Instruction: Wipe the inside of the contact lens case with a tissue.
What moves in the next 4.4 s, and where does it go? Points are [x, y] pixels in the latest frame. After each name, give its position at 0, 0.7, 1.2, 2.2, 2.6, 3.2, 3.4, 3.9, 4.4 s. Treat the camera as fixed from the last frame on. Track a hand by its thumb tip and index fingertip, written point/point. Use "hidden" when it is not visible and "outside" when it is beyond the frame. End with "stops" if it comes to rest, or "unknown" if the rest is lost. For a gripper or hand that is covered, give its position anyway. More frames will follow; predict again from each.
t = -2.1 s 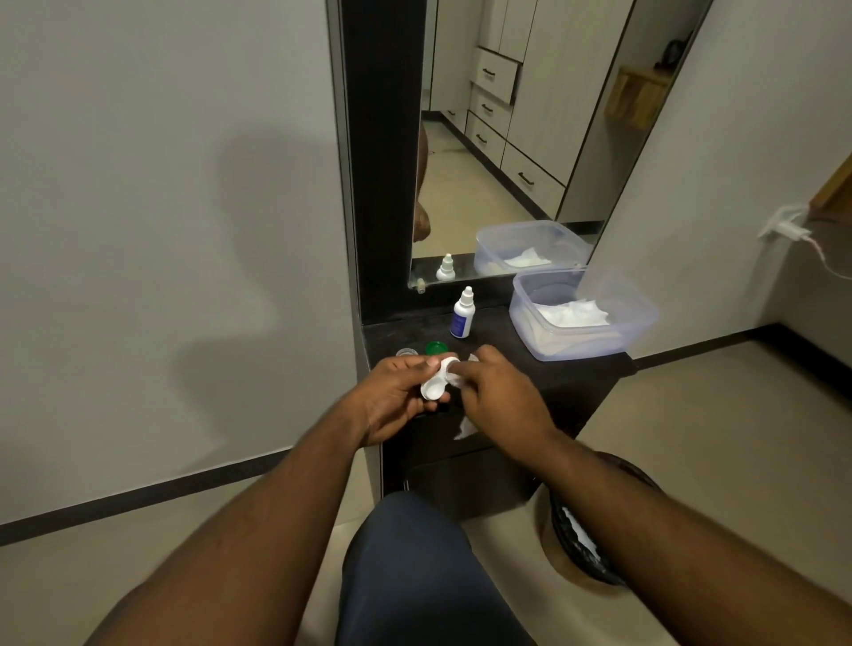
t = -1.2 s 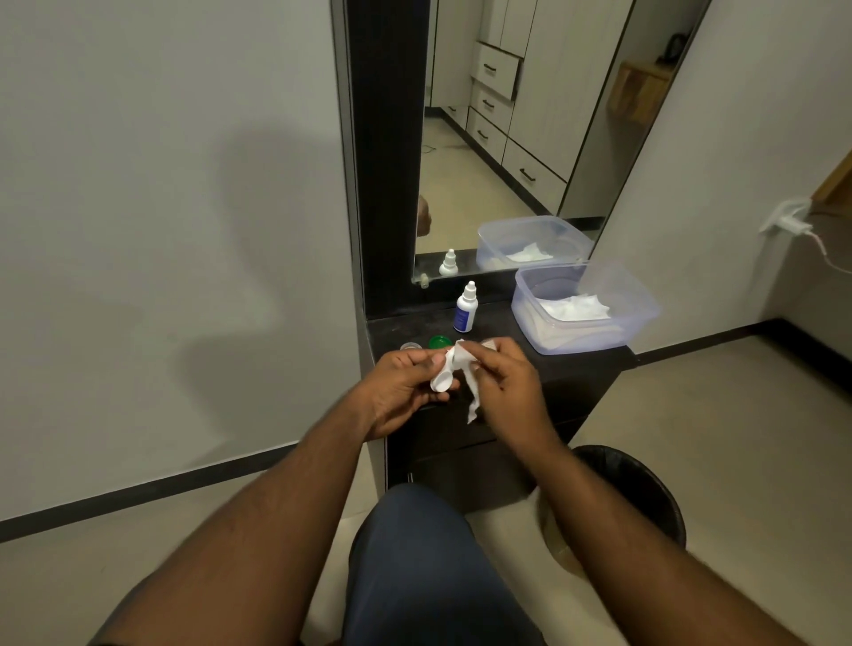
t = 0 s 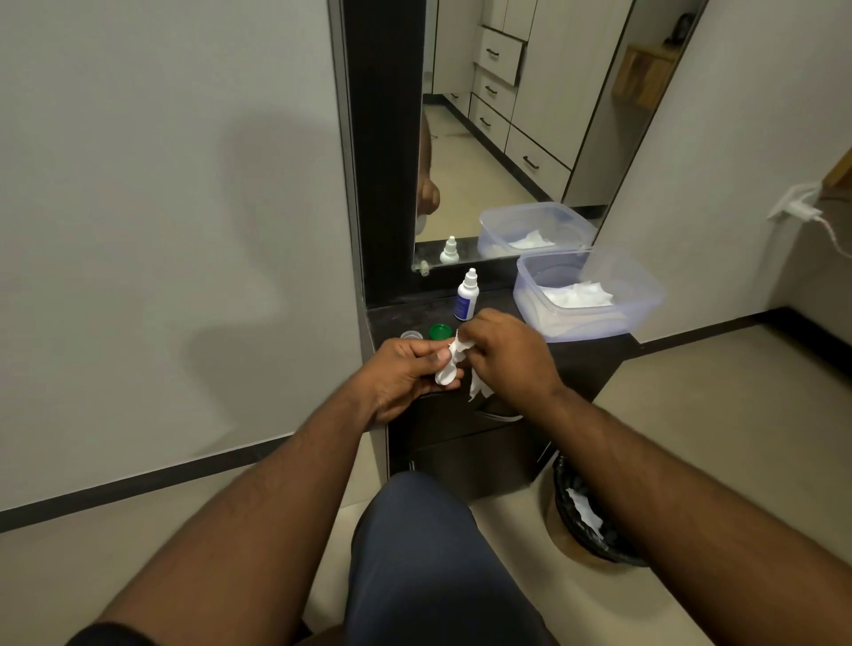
white contact lens case: [451, 364] [454, 366] [449, 362] [439, 368] [444, 370] [455, 376] stops
white tissue: [477, 380] [479, 379] [476, 382] [470, 400] [469, 394] [502, 359] [482, 330] [469, 376] [481, 375]
left hand: [447, 355]/[461, 349] [449, 361]/[461, 347] [444, 355]/[456, 345] [447, 344]/[458, 352] [429, 337]/[443, 315] [435, 346]/[448, 318] [444, 350]/[458, 321] [448, 352]/[459, 320] [443, 346]/[454, 322]
right hand: [465, 348]/[460, 336] [466, 346]/[466, 342] [460, 353]/[464, 349] [446, 359]/[452, 358] [454, 356]/[457, 369] [503, 326]/[504, 319] [484, 352]/[474, 339] [464, 378]/[461, 373] [472, 370]/[466, 366]

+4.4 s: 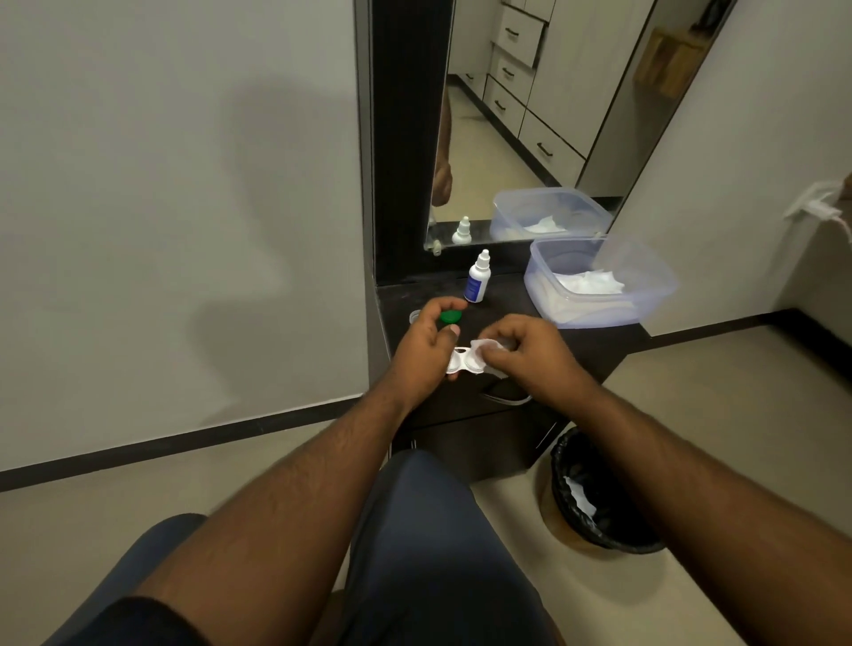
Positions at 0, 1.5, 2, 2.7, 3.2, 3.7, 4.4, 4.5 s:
white contact lens case: [465, 360] [460, 331] [468, 335] [465, 351] stops
white tissue: [490, 356] [488, 341] [492, 366] [470, 356] [472, 361] [469, 371] [495, 405] [494, 406]
left hand: [453, 325]/[465, 301] [453, 332]/[459, 310] [464, 337]/[463, 328] [461, 342]/[471, 336] [464, 345]/[472, 345] stops
right hand: [481, 350]/[476, 346] [492, 326]/[492, 310] [483, 340]/[480, 332] [472, 372]/[462, 359] [480, 369]/[474, 359] [476, 377]/[466, 367] [488, 369]/[476, 355] [486, 374]/[473, 360]

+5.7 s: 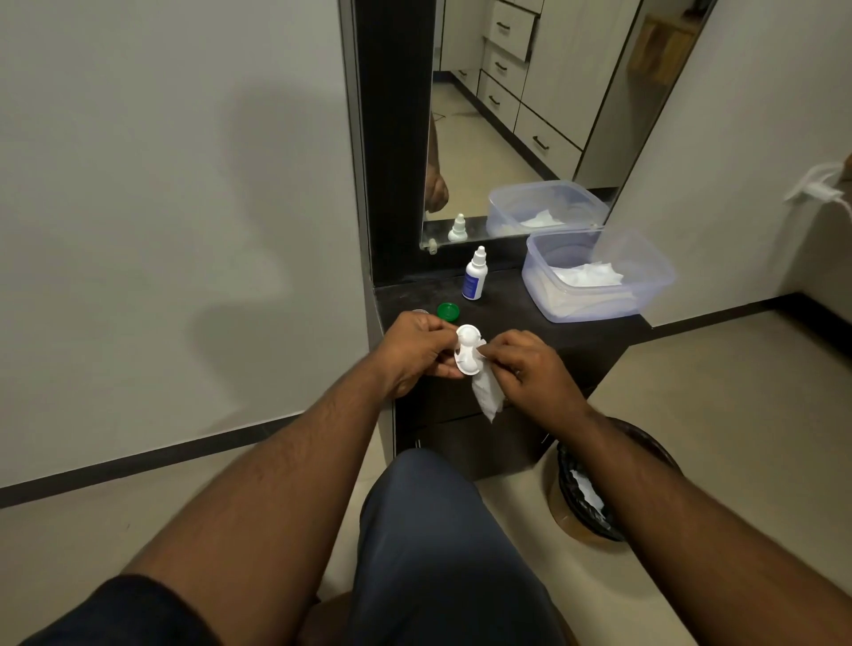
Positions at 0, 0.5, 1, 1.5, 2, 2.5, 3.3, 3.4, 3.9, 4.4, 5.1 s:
white tissue: [487, 388] [484, 388] [469, 374] [485, 379] [467, 390] [467, 389] [481, 392] [482, 389] [479, 390] [469, 388] [466, 392]
right hand: [493, 366]/[480, 354] [484, 378]/[472, 359] [478, 385]/[466, 367] [489, 371]/[481, 361] [475, 389]/[463, 364] [472, 383]/[464, 366] [495, 373]/[484, 363] [489, 366]/[480, 359] [490, 371]/[484, 357] [485, 369]/[481, 357] [482, 372]/[480, 356]

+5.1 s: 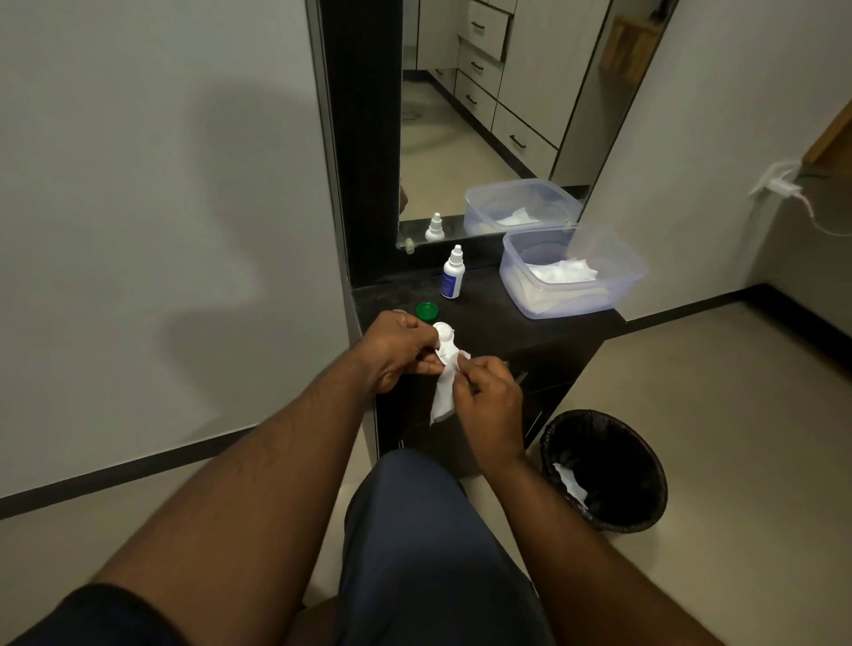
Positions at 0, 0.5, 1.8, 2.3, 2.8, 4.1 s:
white tissue: [445, 389] [464, 383] [464, 380] [472, 381] [473, 386] [464, 383]
right hand: [460, 368]/[458, 353] [465, 352]/[454, 337] [446, 344]/[447, 341] [448, 350]/[446, 347] [459, 352]/[460, 351] [462, 344]/[454, 333]

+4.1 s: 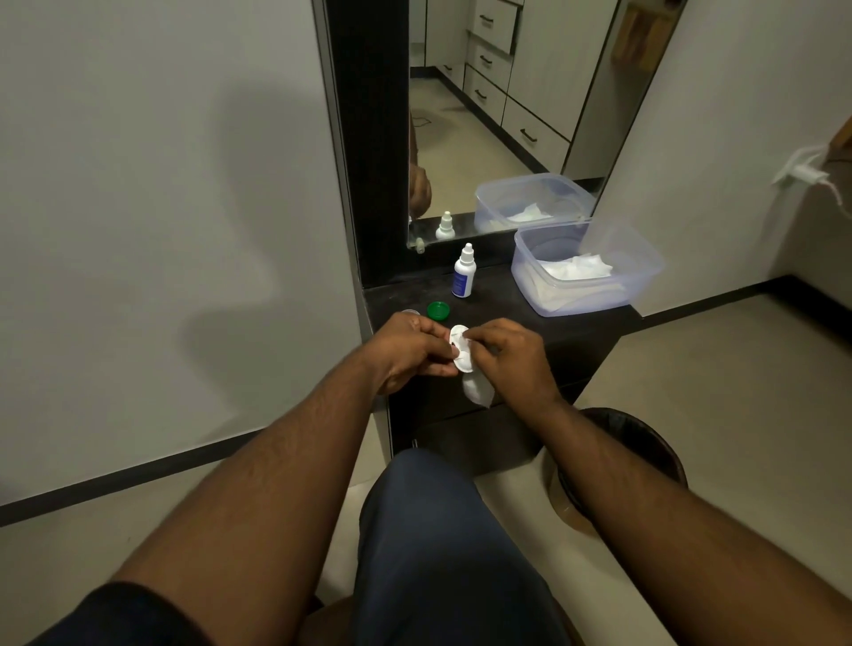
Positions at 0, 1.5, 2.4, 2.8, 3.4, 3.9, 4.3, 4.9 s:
white tissue: [477, 384] [494, 354] [496, 346] [494, 356] [488, 370] [492, 328] [470, 346] [479, 349]
right hand: [474, 344]/[466, 334] [461, 331]/[452, 315] [477, 311]/[464, 304] [469, 329]/[458, 322] [476, 337]/[470, 329] [498, 300]/[494, 291] [460, 331]/[454, 325] [466, 329]/[463, 328]

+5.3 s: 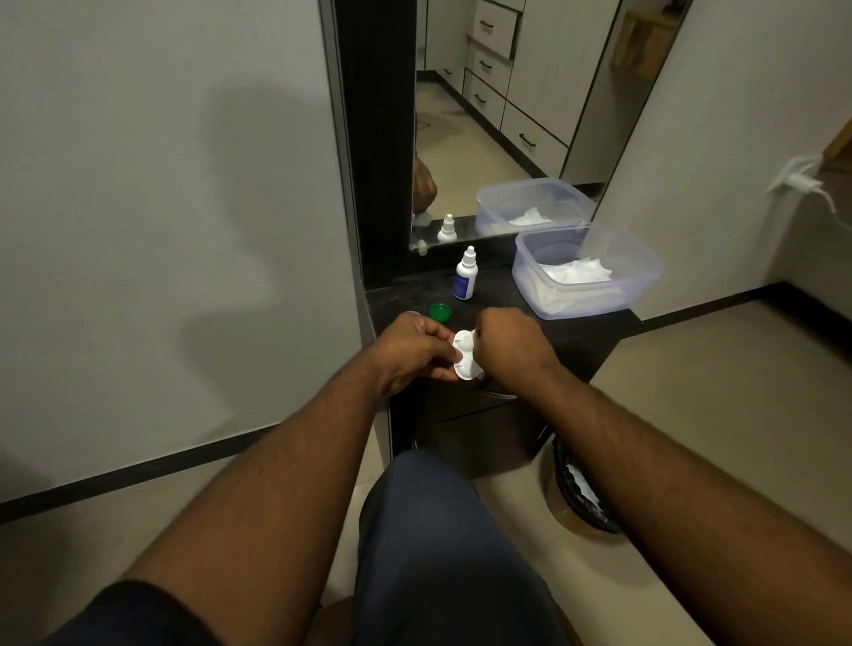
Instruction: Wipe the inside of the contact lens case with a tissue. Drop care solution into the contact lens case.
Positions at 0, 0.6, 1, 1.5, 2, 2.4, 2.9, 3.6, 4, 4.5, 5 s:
white contact lens case: [465, 354] [463, 352] [464, 350] [455, 332] [452, 336] [455, 341] [470, 343] [452, 342] stops
white tissue: [478, 366] [485, 388] [498, 375] [498, 373] [481, 365] [488, 370] [530, 365] [709, 436] [709, 436] hidden hidden
left hand: [459, 361]/[462, 352] [459, 359]/[461, 349] [457, 359]/[463, 350] [452, 343]/[450, 326] [457, 341]/[461, 329] [459, 345]/[458, 316] [484, 345]/[475, 324] [584, 356]/[585, 345] [578, 348]/[583, 341] [450, 283]/[466, 272] [456, 271]/[454, 230]
right hand: [478, 337]/[481, 330] [478, 345]/[476, 352] [487, 330]/[479, 334] [492, 338]/[488, 344] [484, 332]/[478, 334] [486, 330]/[482, 337] [520, 332]/[514, 335] [666, 384]/[658, 383] [613, 363]/[608, 358] [493, 301]/[501, 281] [453, 287]/[456, 274]

